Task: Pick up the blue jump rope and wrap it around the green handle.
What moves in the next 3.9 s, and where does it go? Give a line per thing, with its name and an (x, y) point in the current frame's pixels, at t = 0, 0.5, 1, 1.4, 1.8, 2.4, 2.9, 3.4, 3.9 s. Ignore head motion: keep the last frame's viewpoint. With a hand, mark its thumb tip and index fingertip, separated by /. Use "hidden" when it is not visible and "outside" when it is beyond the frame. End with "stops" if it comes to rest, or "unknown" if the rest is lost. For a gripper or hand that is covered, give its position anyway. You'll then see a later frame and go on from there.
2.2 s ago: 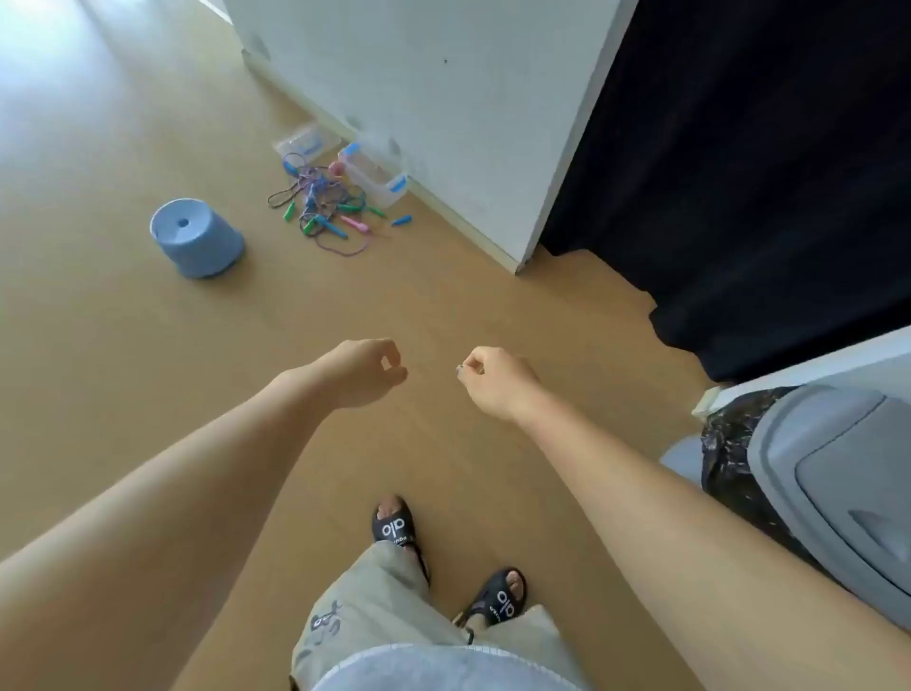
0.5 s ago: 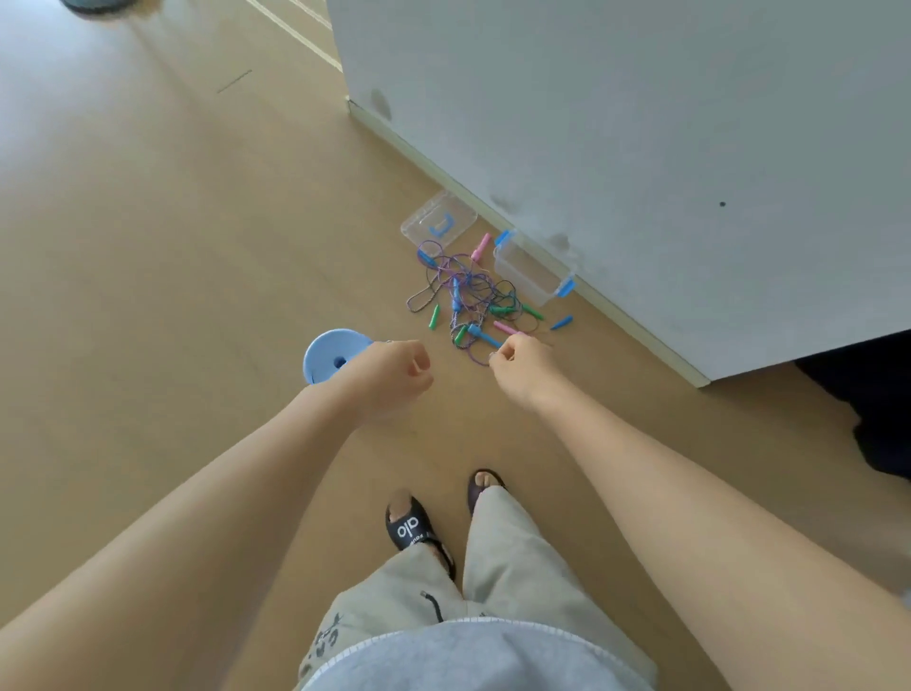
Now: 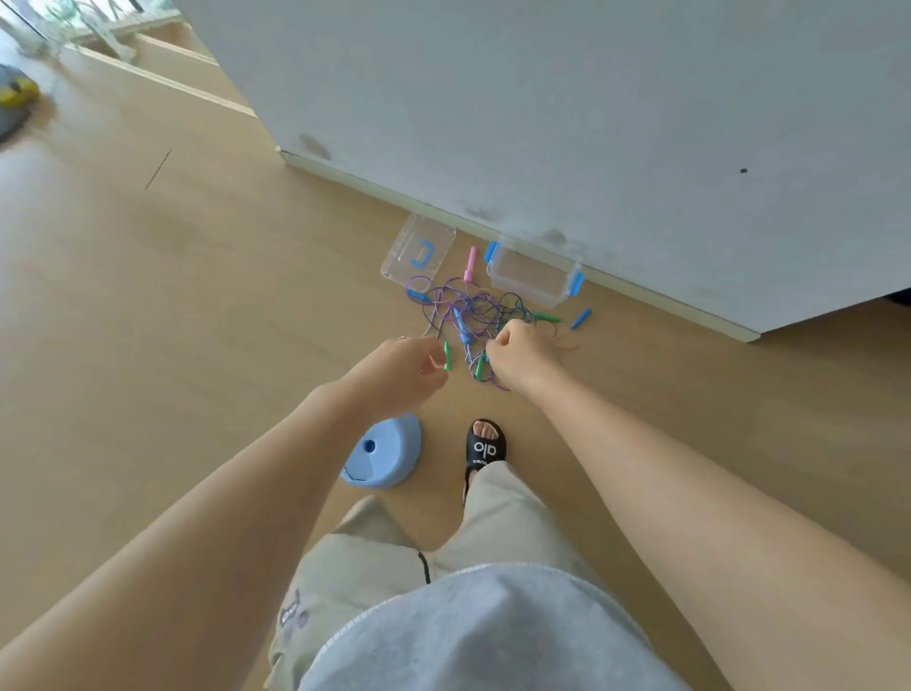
blue jump rope with green handles: (505, 312) (505, 312) (505, 312) (505, 312) (505, 312) (483, 313) (459, 284) (458, 267) (466, 276)
left hand: (438, 367)/(444, 364) (390, 230)/(399, 233) (389, 223)/(403, 219) (435, 259)/(454, 255) (449, 286)/(460, 286) (462, 298)/(479, 278) (464, 272)/(458, 273) (452, 266)/(447, 274) (469, 271)/(463, 277)
right hand: (497, 341)/(499, 348) (455, 229)/(456, 239) (459, 236)/(461, 242) (494, 271)/(494, 274) (473, 297)/(484, 293) (468, 277)/(462, 280) (468, 253)/(462, 261) (505, 248)/(502, 249) (461, 236)/(463, 251)

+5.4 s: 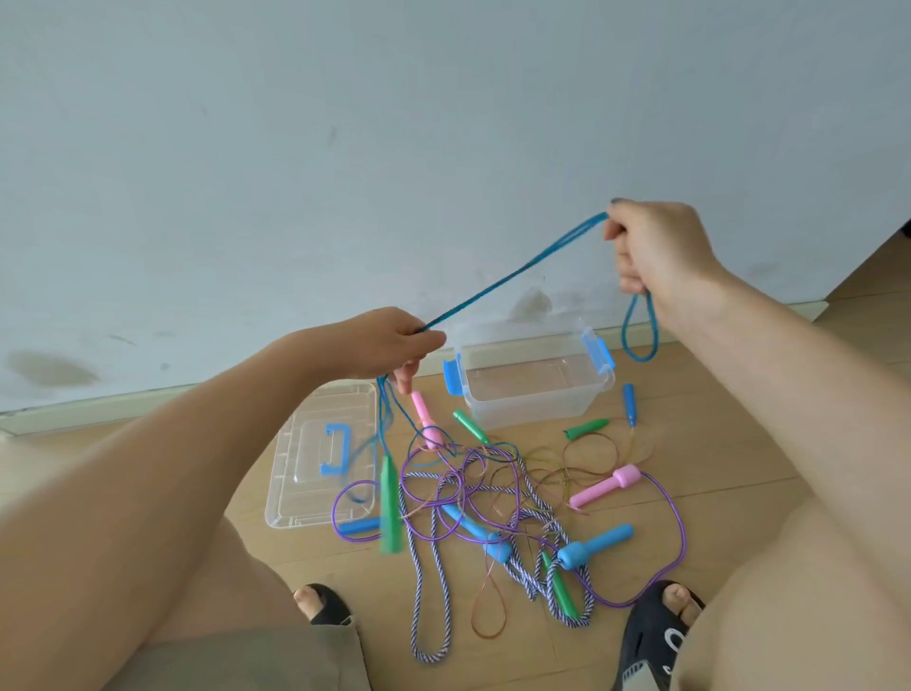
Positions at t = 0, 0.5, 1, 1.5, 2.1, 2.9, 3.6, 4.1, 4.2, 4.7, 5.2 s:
blue jump rope with green handles: (427, 328) (422, 414) (442, 330) (444, 391) (477, 383) (473, 386) (470, 357) (465, 400) (462, 391) (449, 388) (449, 375)
left hand: (441, 339)/(410, 367) (463, 336)/(454, 356) (434, 343)/(411, 378) (437, 356)/(427, 372) (360, 371)/(333, 389) (470, 333)/(455, 359) (422, 350)/(403, 380) (456, 339)/(431, 373) (437, 341)/(411, 374) (437, 342)/(412, 374) (429, 341)/(407, 373)
right hand: (609, 221)/(611, 236) (446, 315)/(460, 357) (513, 300)/(526, 331) (479, 297)/(490, 327) (554, 252)/(565, 283) (476, 326)/(487, 325) (613, 354)/(611, 354) (477, 359)/(486, 355) (496, 364)/(507, 357) (461, 372)/(447, 352) (474, 375)/(495, 378)

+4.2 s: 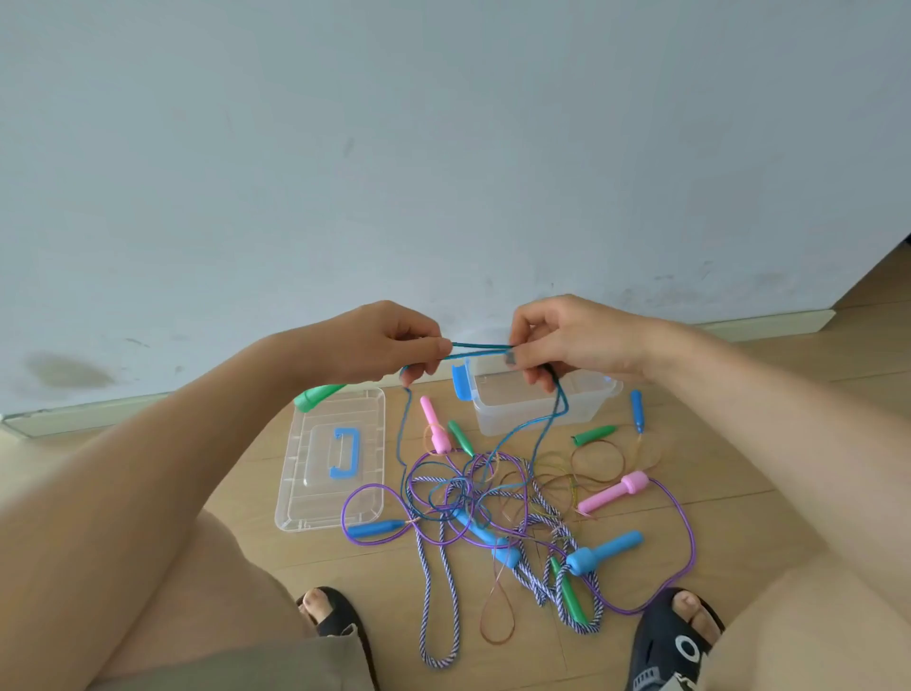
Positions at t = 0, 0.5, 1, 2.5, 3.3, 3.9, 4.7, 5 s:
blue jump rope with green handles: (477, 392) (464, 389) (463, 376) (447, 387) (430, 384) (429, 346) (452, 354) (456, 353)
left hand: (453, 342)/(428, 374) (454, 343)/(429, 374) (446, 342)/(424, 373) (432, 342)/(409, 374) (450, 342)/(426, 375) (452, 358)/(435, 369) (471, 389)/(440, 382) (466, 386)/(446, 371)
right hand: (510, 365)/(521, 358) (476, 372)/(462, 354) (488, 376)/(509, 379) (582, 411)/(585, 414) (494, 413)/(480, 382) (502, 308)/(506, 325) (486, 345)/(491, 363) (473, 336)/(476, 359)

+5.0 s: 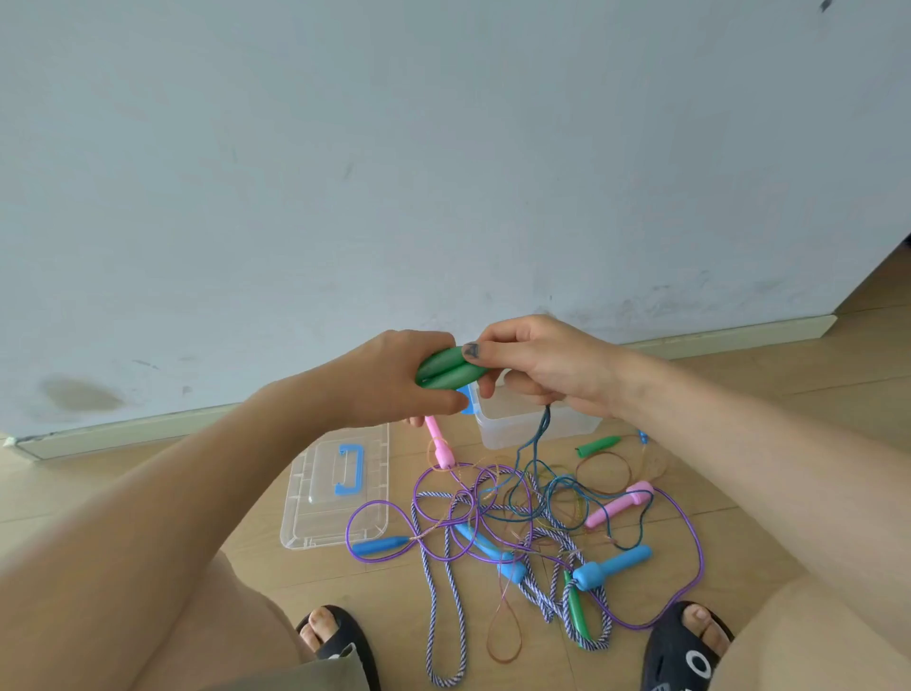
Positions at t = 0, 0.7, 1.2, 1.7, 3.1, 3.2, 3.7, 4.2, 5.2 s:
blue jump rope with green handles: (453, 368) (442, 324) (457, 381) (465, 412) (440, 341) (447, 361) (487, 415) (475, 365) (453, 385)
left hand: (463, 399)/(444, 385) (432, 344)/(410, 352) (478, 398)/(433, 372) (492, 418)/(470, 401) (457, 378)/(431, 376) (440, 400)/(424, 390) (510, 426)/(477, 398) (504, 370)/(460, 401) (482, 404)/(434, 378)
right hand: (469, 350)/(472, 373) (493, 318)/(493, 335) (474, 376)/(501, 398) (465, 386)/(494, 424) (490, 405)/(484, 392) (467, 399)/(466, 407) (478, 383)/(493, 383) (473, 333)/(497, 371) (462, 358)/(508, 400)

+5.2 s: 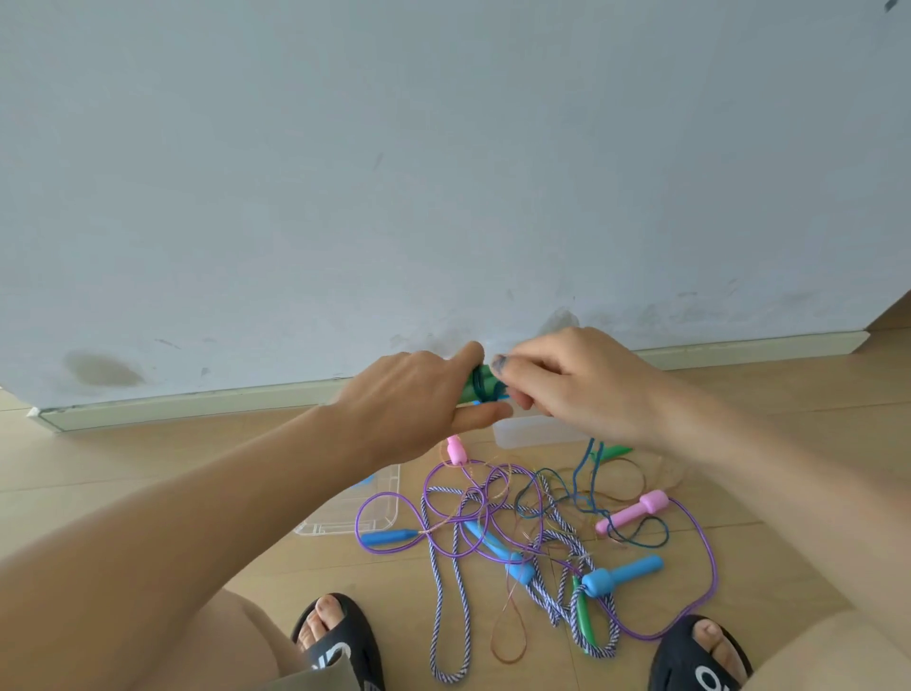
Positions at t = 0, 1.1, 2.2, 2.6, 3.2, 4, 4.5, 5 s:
blue jump rope with green handles: (480, 383) (481, 374) (500, 386) (479, 355) (488, 397) (468, 371) (505, 407) (487, 405)
left hand: (508, 404)/(459, 374) (454, 385)/(450, 376) (480, 397)/(467, 389) (469, 368)/(439, 387) (455, 389)/(445, 391) (446, 379)/(424, 388) (479, 404)/(451, 405) (463, 402)/(439, 408)
right hand: (493, 357)/(538, 401) (490, 405)/(503, 446) (478, 354)/(495, 389) (486, 381)/(512, 412) (478, 342)/(527, 372) (507, 343)/(568, 345) (473, 337)/(535, 342) (453, 348)/(511, 353)

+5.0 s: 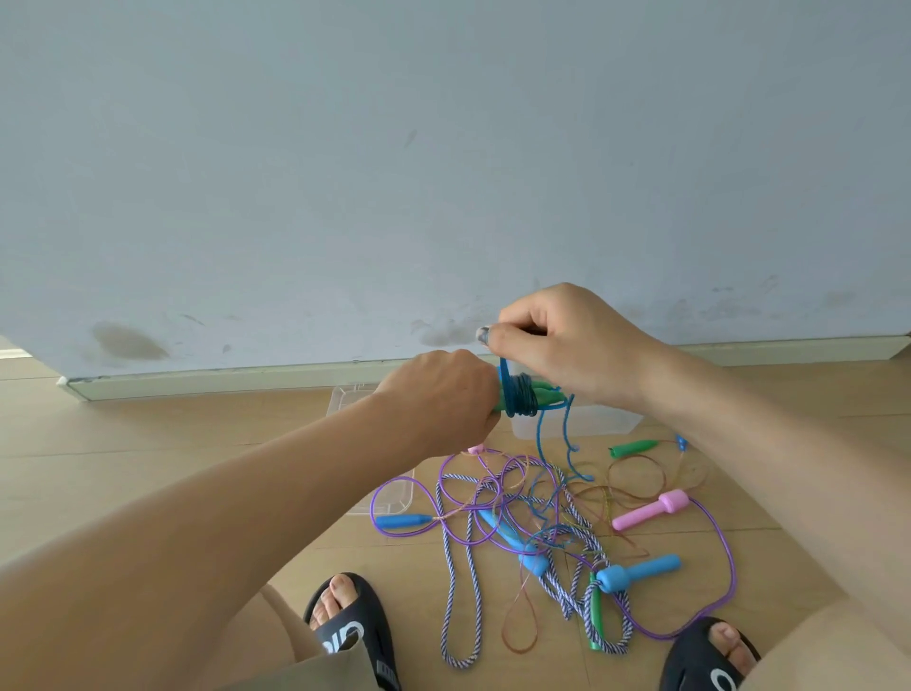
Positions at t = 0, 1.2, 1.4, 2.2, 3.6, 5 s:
blue jump rope with green handles: (518, 395) (533, 412) (538, 404) (477, 316) (503, 441) (501, 386)
left hand: (490, 390)/(465, 396) (503, 403)/(488, 403) (514, 412)/(492, 402) (455, 339)/(436, 351) (494, 436)/(465, 438) (467, 395)/(453, 384)
right hand: (488, 334)/(550, 341) (507, 340)/(564, 370) (499, 339)/(562, 362) (503, 381)/(521, 437) (467, 383)/(539, 410) (503, 413)/(541, 466)

